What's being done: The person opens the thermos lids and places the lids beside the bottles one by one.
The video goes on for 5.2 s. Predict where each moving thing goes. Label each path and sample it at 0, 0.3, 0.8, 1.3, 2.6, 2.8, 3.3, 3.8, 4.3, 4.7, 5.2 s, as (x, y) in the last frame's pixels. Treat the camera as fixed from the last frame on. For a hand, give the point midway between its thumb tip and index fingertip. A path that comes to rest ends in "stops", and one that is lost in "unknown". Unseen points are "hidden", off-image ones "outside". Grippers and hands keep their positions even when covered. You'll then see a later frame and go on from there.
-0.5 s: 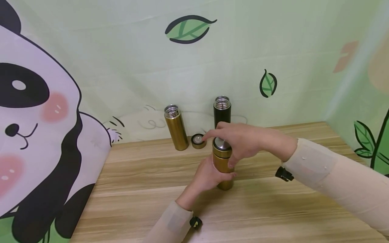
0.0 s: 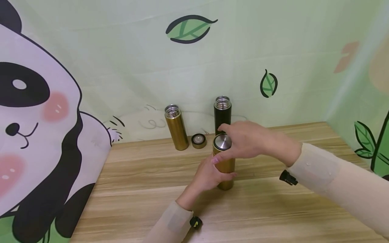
right hand: (213, 143) (217, 147) (217, 150) (218, 149) (220, 146) (220, 145) (220, 145) (220, 145) (218, 146) (218, 145) (215, 147)

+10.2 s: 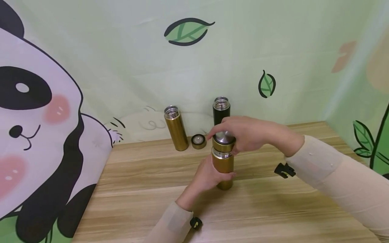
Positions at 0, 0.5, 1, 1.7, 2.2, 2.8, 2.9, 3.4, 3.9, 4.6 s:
gold thermos lid: (224, 140) (229, 136) (236, 137) (245, 145) (245, 154) (246, 160) (246, 161) (246, 165) (246, 169) (245, 174)
left hand: (227, 161) (226, 162) (224, 164) (224, 166) (223, 167) stops
right hand: (218, 144) (220, 141) (226, 141) (234, 148) (234, 154) (235, 160) (235, 160) (235, 163) (236, 166) (235, 171)

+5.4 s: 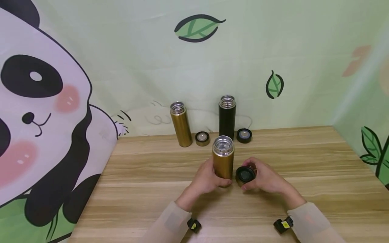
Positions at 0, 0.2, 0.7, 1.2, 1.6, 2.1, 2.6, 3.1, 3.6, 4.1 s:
gold thermos bottle: (223, 165) (221, 164) (215, 157) (210, 151) (207, 146) (205, 141) stops
gold thermos lid: (246, 175) (244, 175) (239, 170) (234, 163) (229, 158) (225, 155) (224, 153) stops
left hand: (223, 167) (221, 166) (215, 159) (209, 152) (207, 149) (205, 146) stops
right hand: (236, 172) (235, 171) (230, 167) (226, 160) (222, 156) (218, 153) (218, 150) stops

